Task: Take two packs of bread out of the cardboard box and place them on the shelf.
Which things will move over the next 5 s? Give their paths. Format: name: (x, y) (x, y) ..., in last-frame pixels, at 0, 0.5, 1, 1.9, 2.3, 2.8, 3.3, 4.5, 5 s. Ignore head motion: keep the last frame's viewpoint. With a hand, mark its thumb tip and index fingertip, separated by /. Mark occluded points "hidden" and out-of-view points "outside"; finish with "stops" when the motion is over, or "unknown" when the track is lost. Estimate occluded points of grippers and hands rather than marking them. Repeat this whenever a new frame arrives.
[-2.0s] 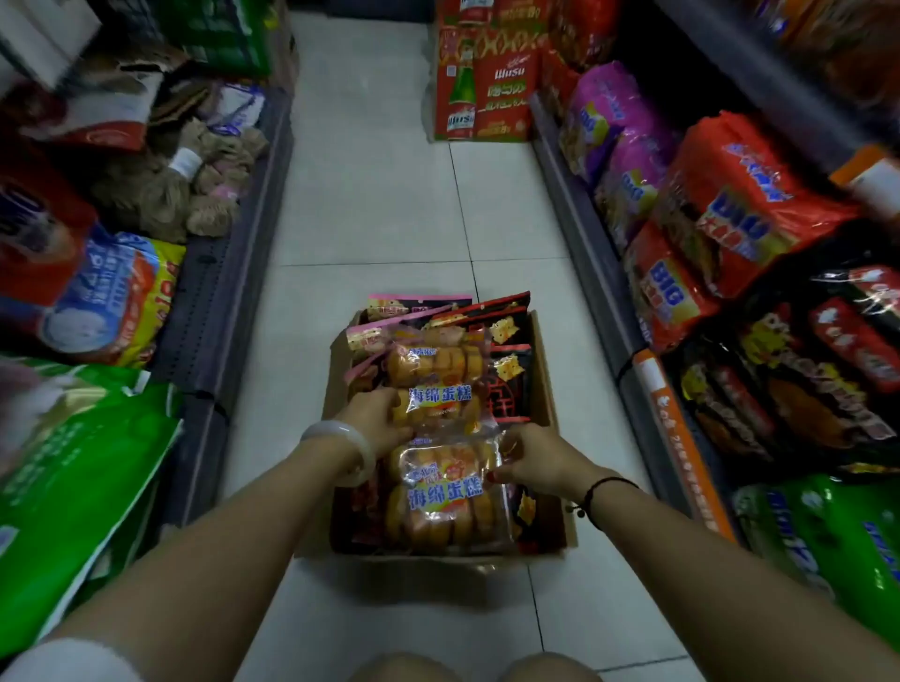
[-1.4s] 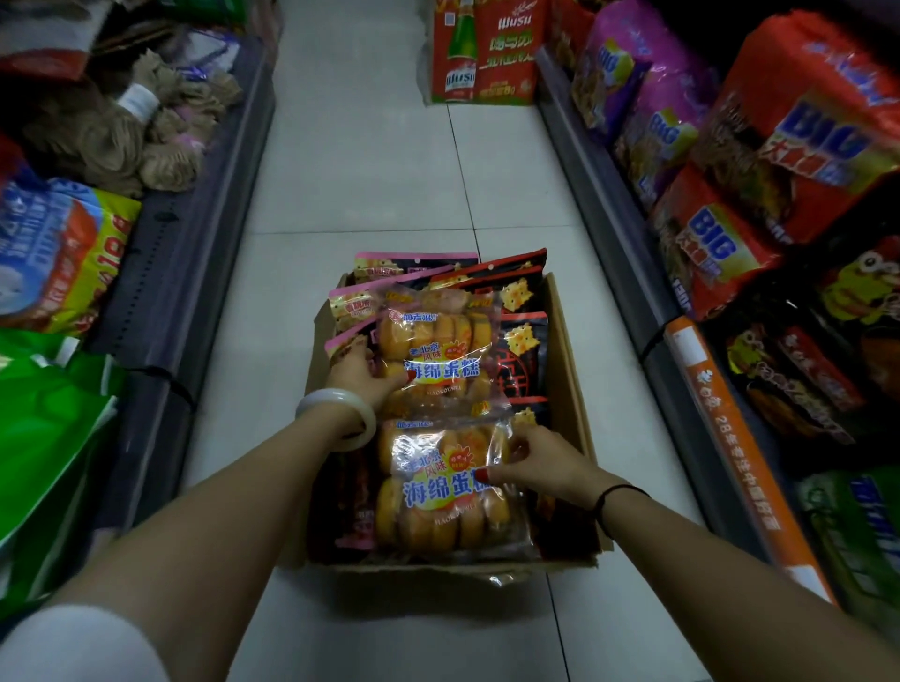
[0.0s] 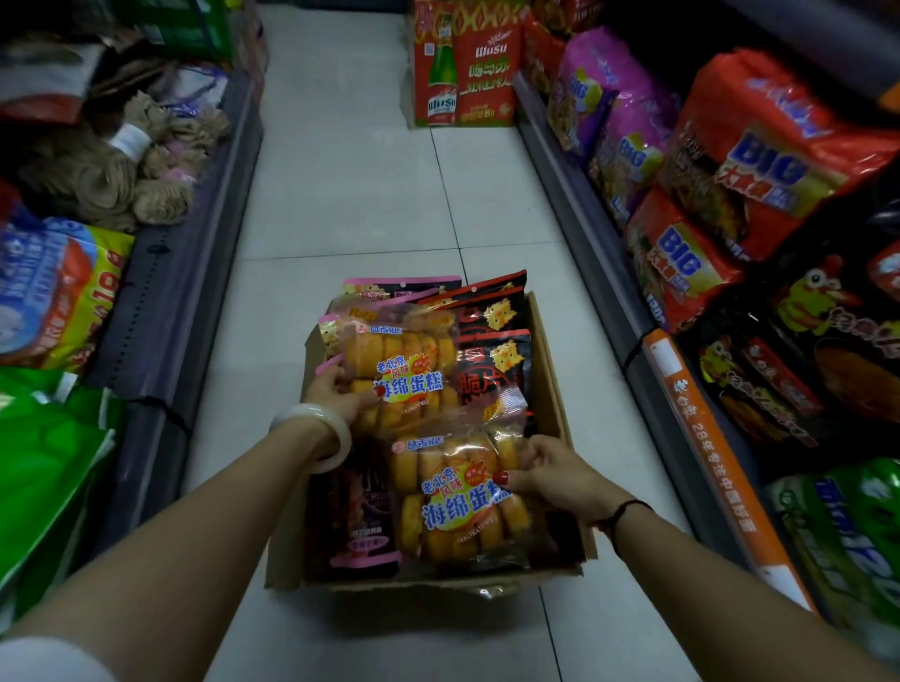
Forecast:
clear pack of sponge cake bread: (399, 370) (360, 335) outside hidden hidden hidden hidden hidden hidden
clear pack of sponge cake bread: (458, 495) (536, 457) outside hidden hidden hidden hidden hidden hidden
left hand: (382, 391)/(358, 368) (340, 356)/(312, 341) outside unknown
right hand: (498, 478)/(508, 467) (593, 435)/(605, 421) outside unknown

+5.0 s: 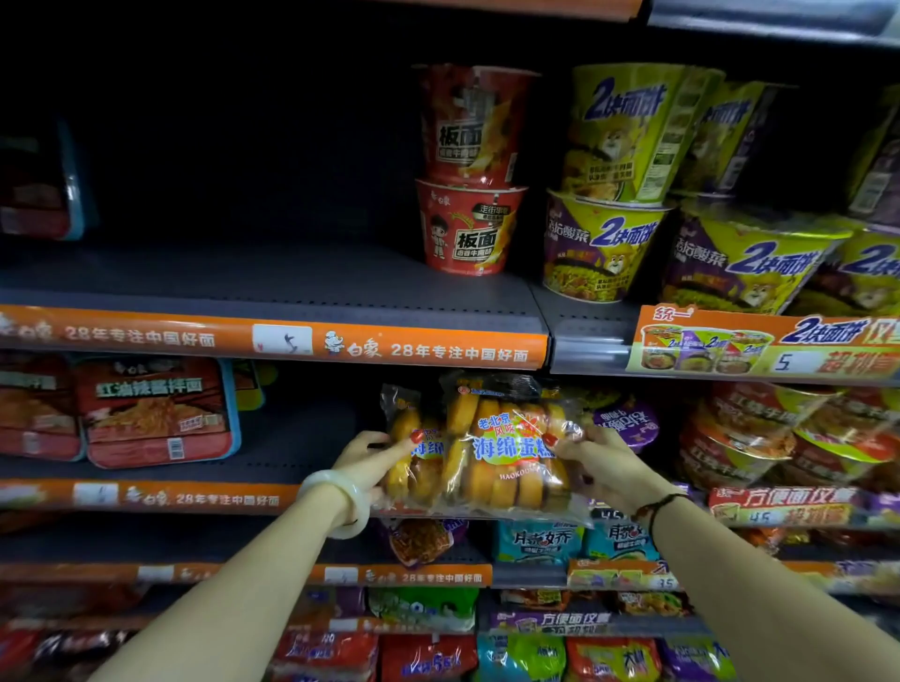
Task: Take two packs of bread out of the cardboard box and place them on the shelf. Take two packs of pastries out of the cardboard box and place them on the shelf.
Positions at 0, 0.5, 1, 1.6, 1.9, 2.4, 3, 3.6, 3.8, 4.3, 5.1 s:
clear pack of sponge cake bread: (412, 453) hidden hidden (428, 497) (432, 494) (467, 467) (469, 469) (470, 481) (470, 481) (470, 481) hidden
clear pack of sponge cake bread: (510, 451) (444, 457) (445, 445) (443, 432) (445, 430) (479, 415) (480, 417) (478, 422) (466, 439) (466, 439) hidden
left hand: (417, 440)/(399, 436) (430, 458)/(406, 448) (442, 489)/(421, 441) (420, 455)/(400, 420) (421, 453)/(405, 424) (453, 439)/(439, 411) (455, 439)/(429, 423) (415, 440)/(399, 431) (385, 466)/(362, 448) (170, 597)/(139, 598) outside
right hand: (549, 449)/(557, 440) (486, 436)/(505, 445) (486, 484)/(500, 452) (471, 488)/(487, 439) (487, 481)/(492, 459) (510, 461)/(513, 437) (513, 462)/(519, 438) (523, 435)/(526, 424) (491, 442)/(494, 425) (251, 573)/(265, 543) outside

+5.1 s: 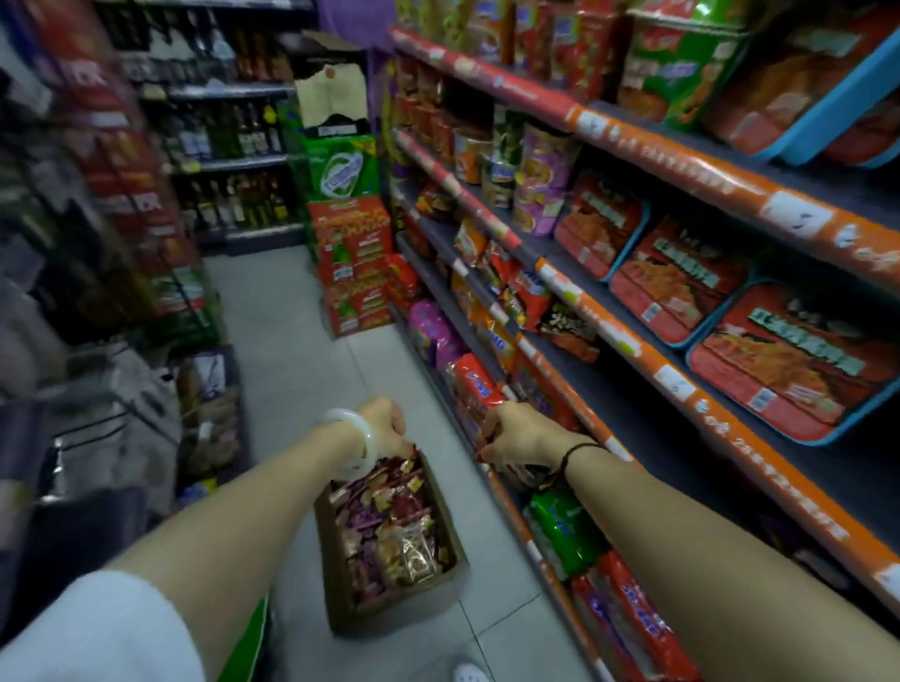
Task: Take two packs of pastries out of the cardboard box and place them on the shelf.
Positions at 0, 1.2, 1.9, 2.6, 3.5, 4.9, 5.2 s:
small clear pack of pastry: (392, 557) (392, 557) (392, 557) (392, 557) (395, 562) (384, 459) (388, 410)
small clear pack of pastry: (418, 551) (418, 551) (418, 551) (418, 551) (419, 552) (422, 448) (430, 403)
left hand: (411, 455)/(402, 440) (380, 489)/(370, 490) (386, 549)/(383, 544) (391, 564)/(388, 549) (393, 566)/(382, 559) (382, 467)/(373, 457) (385, 419)/(374, 409)
right hand: (477, 455)/(494, 447) (415, 481)/(418, 472) (418, 538)/(419, 532) (421, 552)/(419, 544) (421, 553)/(421, 550) (430, 451)/(429, 451) (440, 407)/(437, 407)

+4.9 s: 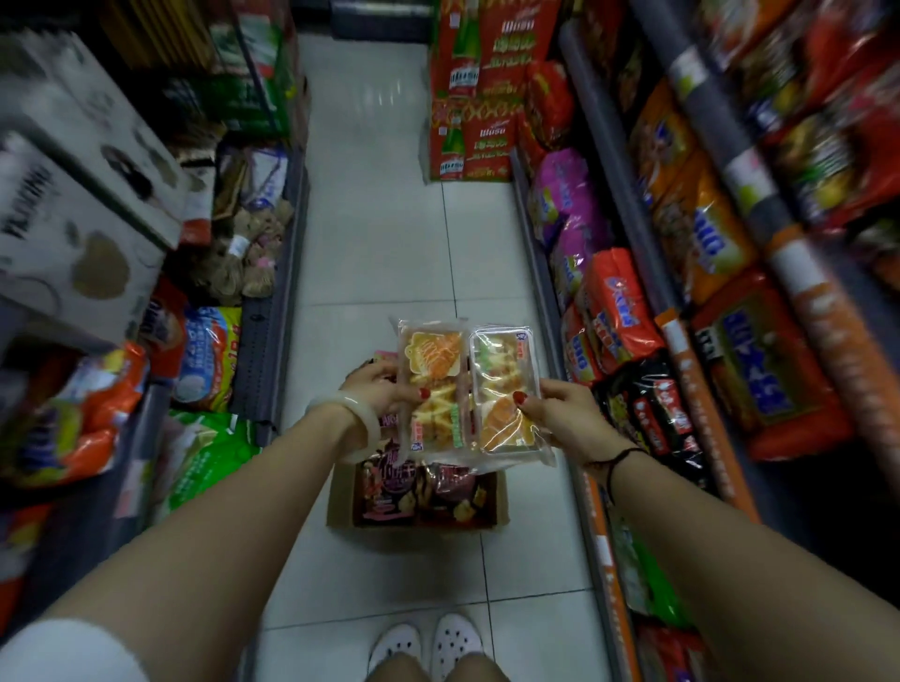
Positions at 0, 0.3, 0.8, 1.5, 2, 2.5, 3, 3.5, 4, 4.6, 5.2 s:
small clear pack of pastry: (432, 391) (462, 318) (576, 147) hidden hidden hidden hidden hidden hidden hidden hidden
small clear pack of pastry: (503, 391) (557, 327) (717, 189) outside hidden hidden hidden hidden hidden hidden hidden
left hand: (425, 400)/(417, 375) (453, 329)/(437, 296) (560, 149)/(517, 112) unknown
right hand: (516, 401)/(513, 399) (581, 341)/(571, 336) (779, 185)/(749, 192) unknown

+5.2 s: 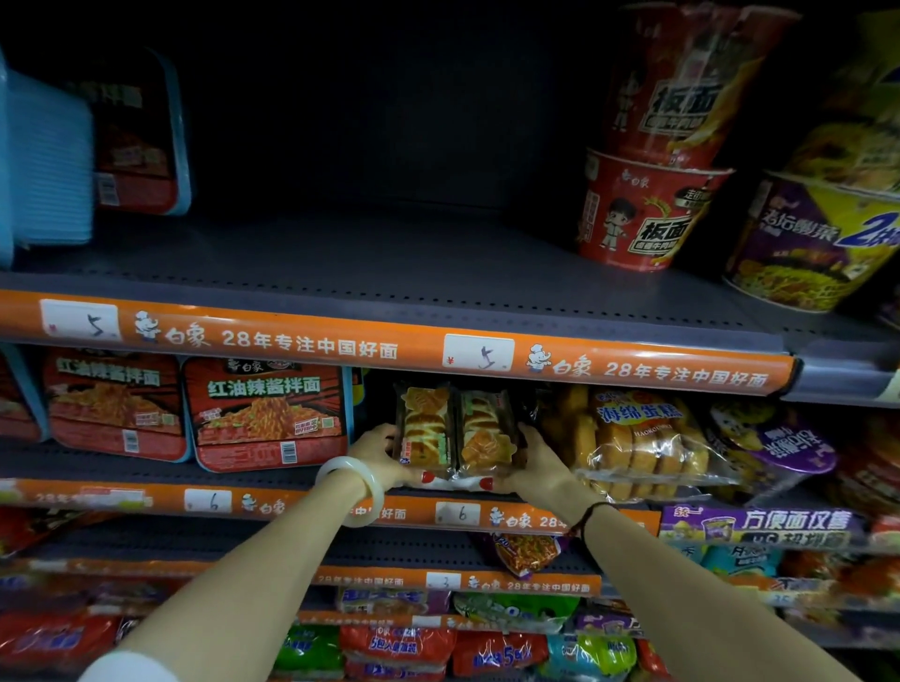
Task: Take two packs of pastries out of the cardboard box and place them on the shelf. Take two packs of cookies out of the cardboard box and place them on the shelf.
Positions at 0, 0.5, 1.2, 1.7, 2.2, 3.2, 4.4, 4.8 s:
left hand: (427, 478)/(402, 433) (426, 489)/(400, 441) (404, 457)/(383, 445) (282, 601)/(265, 595) outside outside outside outside
right hand: (487, 483)/(511, 426) (494, 494)/(508, 434) (490, 461)/(497, 450) (354, 576)/(367, 563) outside outside outside outside

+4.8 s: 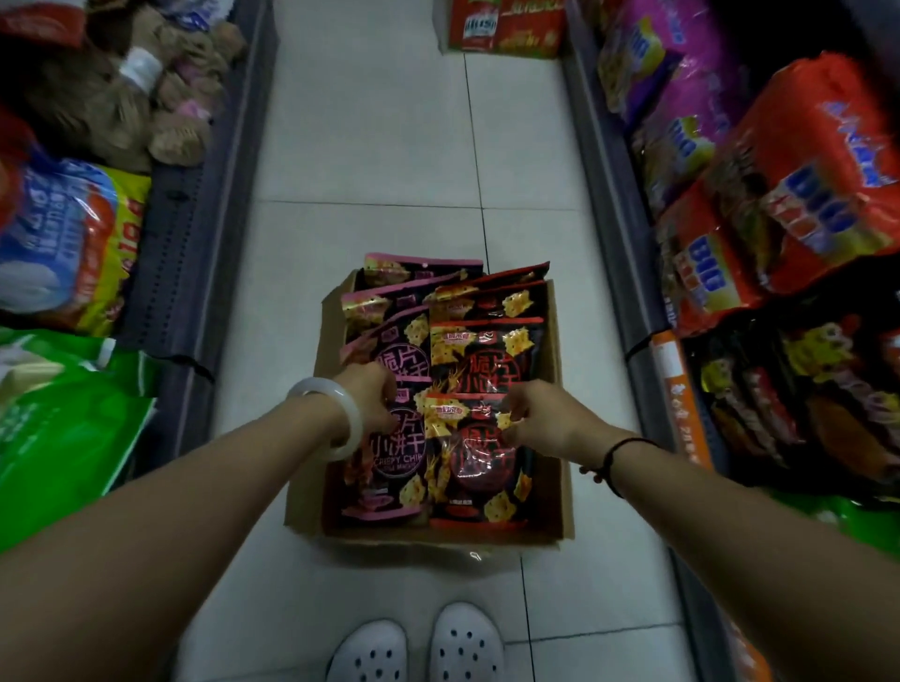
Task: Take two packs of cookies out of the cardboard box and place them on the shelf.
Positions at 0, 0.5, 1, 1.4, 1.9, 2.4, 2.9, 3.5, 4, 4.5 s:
black and red cookie bag: (477, 460) (477, 460) (477, 460) (477, 467) (475, 469) (475, 454) (502, 431) (754, 178) hidden hidden
left hand: (397, 422)/(394, 400) (403, 393)/(399, 376) (394, 393)/(393, 378) (386, 398)/(398, 391) (401, 412)/(405, 409) (394, 412)/(406, 416) (380, 412)/(399, 406) (309, 56)/outside unknown
right hand: (501, 431)/(500, 402) (478, 411)/(481, 389) (481, 406)/(485, 387) (503, 423)/(499, 409) (505, 415)/(505, 418) (503, 402)/(511, 416) (556, 391)/(553, 405) outside unknown

